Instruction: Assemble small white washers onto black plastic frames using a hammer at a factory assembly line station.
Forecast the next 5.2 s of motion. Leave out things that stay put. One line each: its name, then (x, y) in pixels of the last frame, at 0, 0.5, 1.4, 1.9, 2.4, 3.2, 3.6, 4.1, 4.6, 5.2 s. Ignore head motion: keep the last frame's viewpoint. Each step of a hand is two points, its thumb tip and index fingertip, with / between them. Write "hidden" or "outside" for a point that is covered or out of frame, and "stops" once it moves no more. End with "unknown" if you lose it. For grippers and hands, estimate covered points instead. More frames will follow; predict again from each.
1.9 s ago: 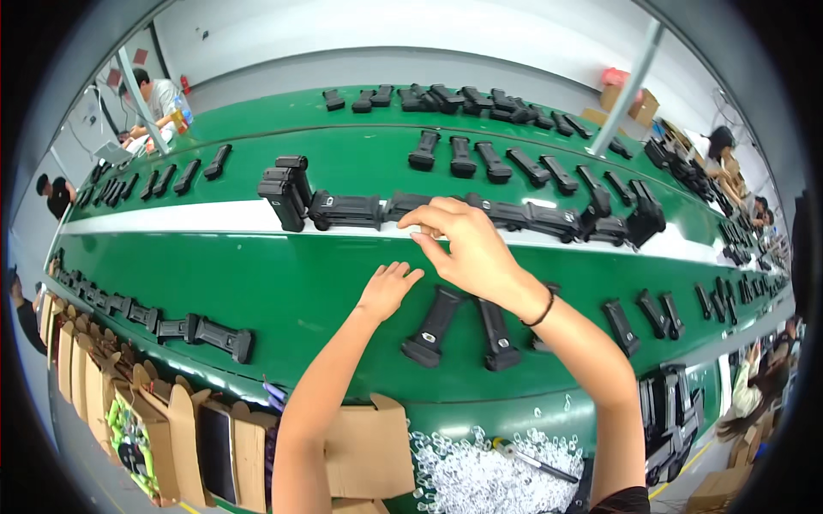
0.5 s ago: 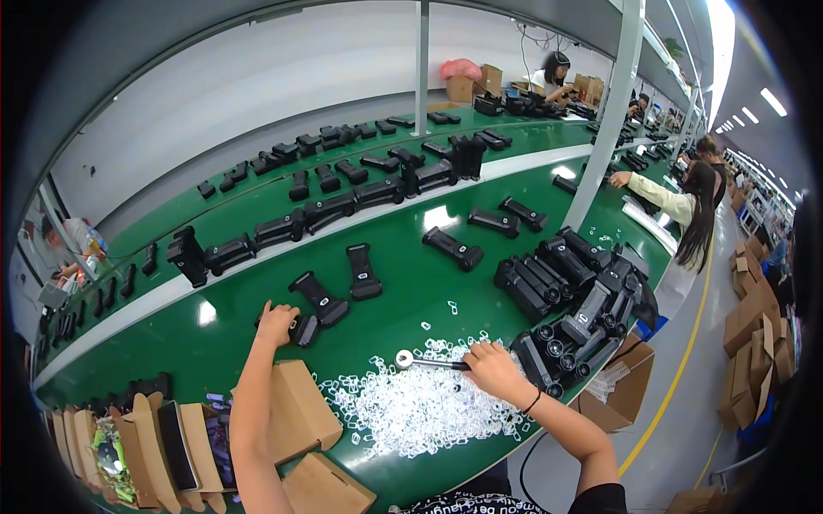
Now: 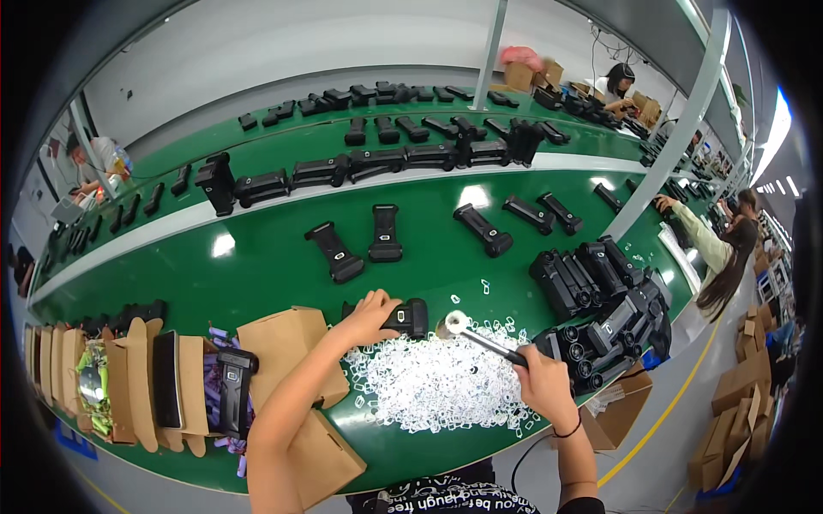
hammer with yellow tip: (486, 342) (465, 318) (466, 311) (480, 305) (484, 305) (466, 349) (467, 326) (474, 379) (482, 372) (463, 368)
black plastic frame: (390, 317) (389, 320) (394, 316) (396, 263) (274, 287) stops
black plastic frame: (334, 252) (334, 252) (334, 252) (334, 252) (265, 273) (408, 321) (410, 327) (412, 325) (399, 329) (392, 328)
black plastic frame: (385, 233) (385, 233) (385, 233) (385, 233) (385, 233) (385, 233) (385, 233) (385, 233) (385, 233) (245, 257)
left hand: (394, 336)/(398, 302) (400, 332)/(404, 322) (398, 315)/(398, 310) (387, 283)/(393, 258) (255, 276)/(269, 267) (407, 340)/(410, 320) (411, 338)/(412, 331) (399, 348)/(407, 322) (389, 332)/(398, 309) (253, 270)/(234, 255)
right hand: (515, 368)/(520, 355) (481, 346)/(482, 330) (485, 337)/(486, 322) (495, 332)/(498, 317) (499, 331)/(503, 316) (494, 366)/(489, 350) (488, 349)/(489, 330) (498, 401)/(498, 382) (501, 397)/(503, 379) (467, 351)/(469, 337)

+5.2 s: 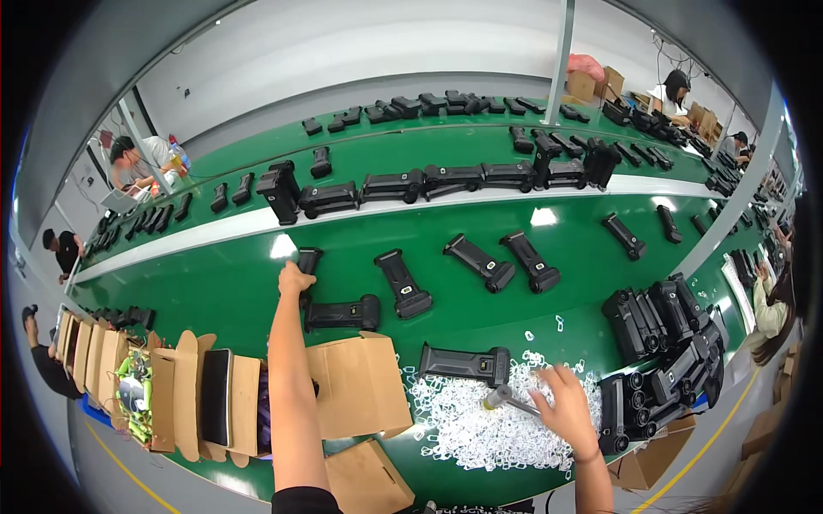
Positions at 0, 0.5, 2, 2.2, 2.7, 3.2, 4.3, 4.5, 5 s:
hammer with yellow tip: (525, 406) (549, 419) stops
black plastic frame: (306, 270) (341, 234) (599, 329) (592, 327) (598, 331) (591, 327) stops
black plastic frame: (403, 284) (388, 275) (621, 317) stops
black plastic frame: (480, 262) (480, 262) (480, 262) (480, 262) (480, 262) (480, 262) (374, 273) (451, 281) (517, 335)
black plastic frame: (530, 262) (530, 262) (530, 262) (530, 262) (530, 262) (530, 262) (447, 295) (563, 326) (653, 316)
left hand: (313, 282)/(294, 264) (344, 242)/(336, 218) (596, 310)/(568, 315) (590, 308)/(568, 319) (595, 298)/(587, 284) (575, 295)/(570, 280) (346, 284)/(356, 253) (401, 288)/(418, 254) (459, 331)/(494, 308)
right hand: (533, 392)/(537, 378) (381, 287)/(398, 274) (626, 330)/(633, 330) (629, 330)/(636, 331) (612, 381)/(626, 355) (585, 384)/(592, 363) (423, 293)/(436, 299) (544, 317)/(539, 327) (650, 334)/(662, 328)

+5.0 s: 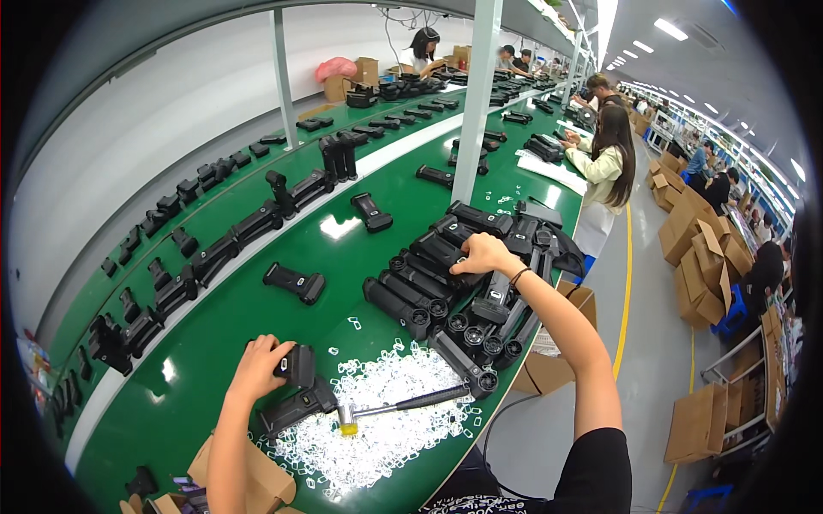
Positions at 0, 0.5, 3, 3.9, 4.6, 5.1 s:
black plastic frame: (289, 365) (360, 313) (420, 265) stops
left hand: (282, 382)/(292, 346) (351, 335)/(368, 296) (282, 387)/(289, 363) (491, 328)/(480, 292) (491, 316)/(485, 283) (329, 315)/(334, 294)
right hand: (454, 271)/(468, 256) (481, 257)/(487, 247) (527, 236)/(513, 230) (524, 239)/(509, 236) (522, 244)/(506, 239) (529, 249)/(509, 243)

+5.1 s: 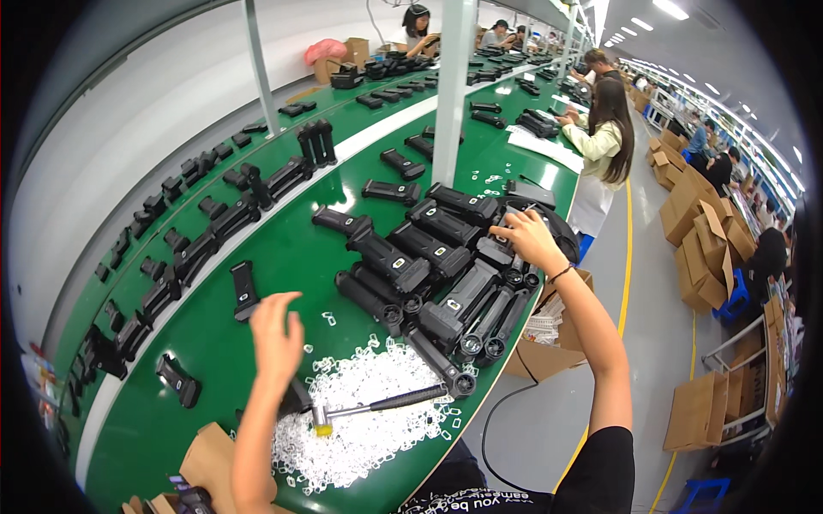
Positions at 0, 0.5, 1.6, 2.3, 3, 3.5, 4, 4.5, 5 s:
black plastic frame: (291, 400) (291, 400) (236, 417) (159, 426) stops
black plastic frame: (179, 380) (179, 380) (226, 375) (186, 370) (234, 399) (262, 379) (281, 381) (281, 382) hidden
black plastic frame: (244, 290) (244, 290) (244, 290) (229, 301) (318, 339) (345, 450) (516, 316) (519, 259) (492, 309)
left hand: (292, 319)/(295, 298) (169, 358)/(172, 343) (231, 398)/(213, 363) (192, 402)/(169, 365) (232, 428)/(227, 391) (258, 405)/(255, 369) (277, 408)/(273, 371) (278, 408)/(273, 370) unknown
right hand: (511, 236)/(490, 230) (444, 373)/(426, 369) (281, 411)/(254, 383) (217, 331)/(207, 334) (267, 368)/(290, 341) (318, 479)/(328, 442) (494, 317)/(508, 325) (494, 256)/(524, 265) (487, 296)/(508, 311)

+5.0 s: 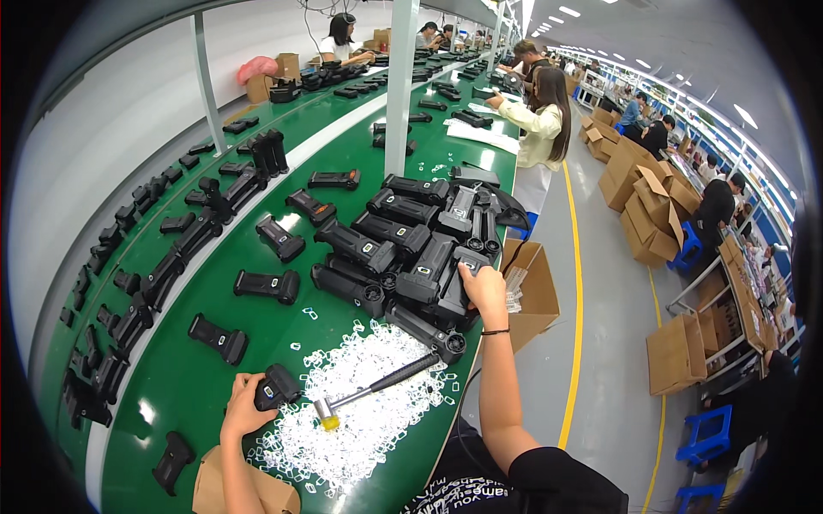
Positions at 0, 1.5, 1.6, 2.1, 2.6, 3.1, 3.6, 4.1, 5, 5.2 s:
hammer with yellow tip: (374, 387) (370, 392) (367, 384) (388, 352) (362, 375) (317, 371) (303, 353) (312, 351) stops
black plastic frame: hidden (269, 414) (269, 414) (269, 414) (268, 411) (266, 418) (255, 420) (209, 387) (152, 458) (152, 458)
black plastic frame: (219, 338) (186, 389) (190, 385) (302, 435) (322, 452) stops
black plastic frame: (266, 285) (266, 285) (266, 285) (266, 285) (266, 285) (266, 285) (266, 285) (266, 285) (201, 425) (215, 421)
right hand: (456, 267)/(477, 279) (392, 393)/(386, 381) (391, 391)/(384, 381) (411, 364)/(404, 352) (391, 380)/(371, 369) (340, 384)/(306, 372) (324, 366)/(296, 350) (334, 363)/(306, 345) (335, 370)/(303, 359) (337, 364)/(306, 351)

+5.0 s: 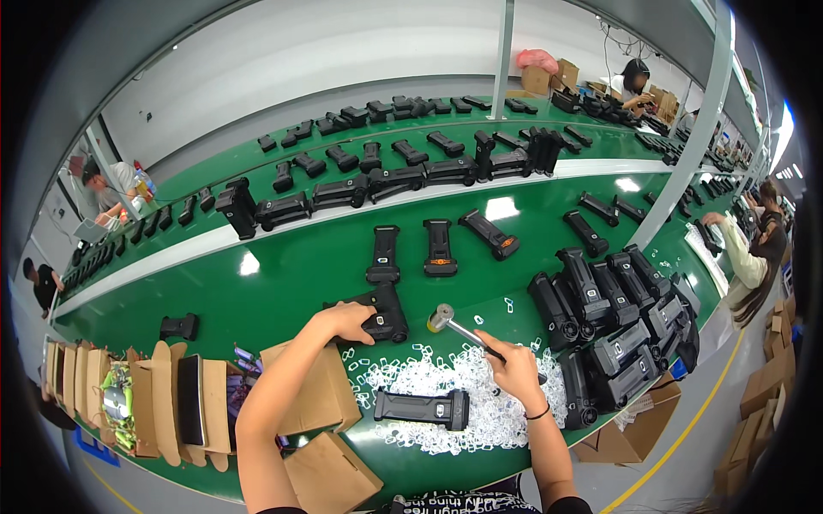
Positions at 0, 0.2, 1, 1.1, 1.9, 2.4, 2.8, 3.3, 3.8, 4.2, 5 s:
hammer with yellow tip: (476, 339) (481, 335) (483, 329) (486, 331) (490, 341) (495, 343) (466, 365) (498, 326) (492, 330) (502, 338) (486, 364)
black plastic frame: (382, 316) (398, 324) (415, 346) (418, 345) (368, 310) stops
black plastic frame: (383, 253) (383, 253) (383, 253) (383, 253) (330, 267) (427, 324) (439, 337) (419, 343) (399, 315) (358, 303) (358, 303)
black frame with orange part: (440, 247) (440, 247) (440, 247) (440, 247) (440, 247) (440, 247) (440, 247) (440, 247) (440, 247) (317, 273) (417, 330)
left hand: (374, 345)/(374, 314) (398, 347)/(399, 315) (417, 337)/(414, 333) (417, 353)/(422, 327) (320, 273)/(333, 268) (414, 345)/(420, 314) (413, 348)/(415, 338) (423, 335)/(420, 331) (387, 326)/(396, 297) (310, 284)/(327, 281) (413, 348)/(422, 314)
right hand: (492, 360)/(480, 332) (503, 358)/(494, 330) (498, 354)/(490, 326) (502, 355)/(494, 327) (496, 359)/(490, 329) (508, 367)/(500, 344) (485, 380)/(469, 351) (507, 354)/(502, 325) (505, 356)/(499, 327) (511, 361)/(508, 332) (500, 372)/(483, 352)

